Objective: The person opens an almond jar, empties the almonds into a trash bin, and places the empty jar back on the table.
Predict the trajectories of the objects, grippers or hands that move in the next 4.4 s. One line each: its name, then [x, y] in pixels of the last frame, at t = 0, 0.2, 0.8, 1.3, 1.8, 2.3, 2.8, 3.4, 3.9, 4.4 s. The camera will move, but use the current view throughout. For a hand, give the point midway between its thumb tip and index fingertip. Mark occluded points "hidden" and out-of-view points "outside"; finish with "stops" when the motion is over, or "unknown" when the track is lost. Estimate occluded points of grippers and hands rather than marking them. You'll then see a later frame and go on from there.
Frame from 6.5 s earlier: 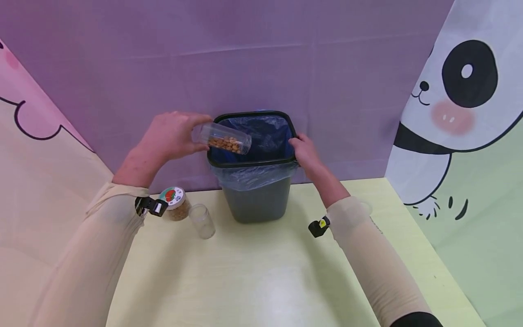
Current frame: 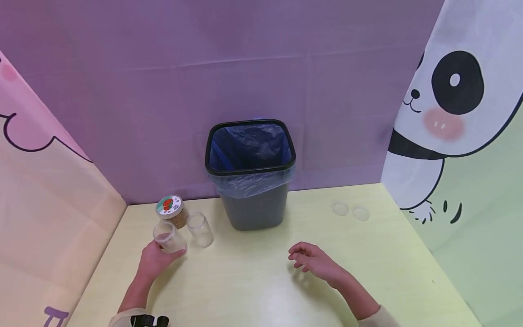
left hand: [173, 242] [175, 243] [178, 244] [180, 245] [177, 247] [156, 238] [156, 224] [159, 217] [171, 212] [164, 219]
right hand: [284, 252] [279, 257] [272, 259] [254, 261] [242, 263] [237, 261] [227, 247] [235, 252] [240, 250] [245, 252]

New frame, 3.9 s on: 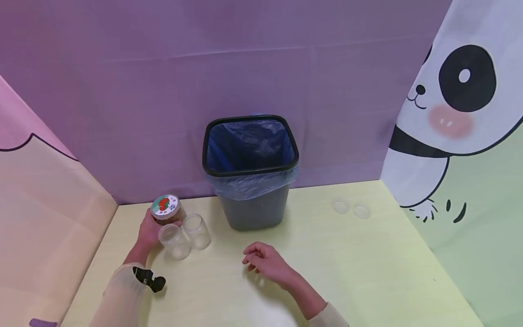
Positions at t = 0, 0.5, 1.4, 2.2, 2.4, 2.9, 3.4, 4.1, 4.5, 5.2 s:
jar with illustrated lid: [168, 212] [163, 218] [131, 241] [167, 271] [184, 274] [212, 272] [232, 255] [235, 238] [235, 236] [242, 236]
left hand: [165, 213] [158, 220] [132, 239] [168, 269] [182, 273] [208, 270] [225, 255] [225, 240] [226, 237] [232, 237]
right hand: [240, 253] [245, 254] [249, 262] [271, 260] [276, 266] [290, 259] [282, 255] [281, 249] [280, 248] [279, 237]

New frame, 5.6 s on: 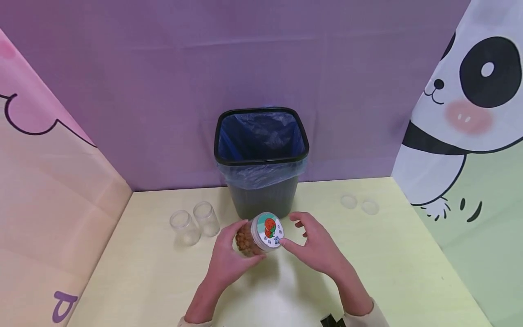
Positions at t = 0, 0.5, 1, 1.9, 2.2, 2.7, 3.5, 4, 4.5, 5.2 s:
jar with illustrated lid: [259, 234] [263, 234] [262, 236] [261, 235] [262, 238] [263, 242] [257, 240] [258, 245] stops
left hand: [250, 236] [252, 235] [251, 238] [246, 238] [248, 241] [250, 244] [245, 244] [245, 247] stops
right hand: [277, 227] [268, 225] [265, 232] [264, 231] [265, 237] [264, 240] [265, 236] [265, 241] [268, 230] [264, 244]

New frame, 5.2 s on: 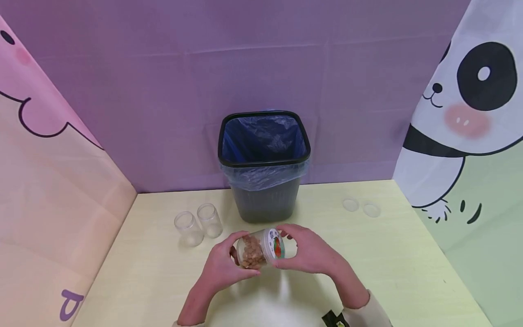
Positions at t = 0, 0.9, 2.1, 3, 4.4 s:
jar with illustrated lid: [259, 249] [259, 250] [261, 250] [260, 254] [270, 254]
right hand: [266, 244] [275, 242] [272, 235] [266, 248] [273, 248]

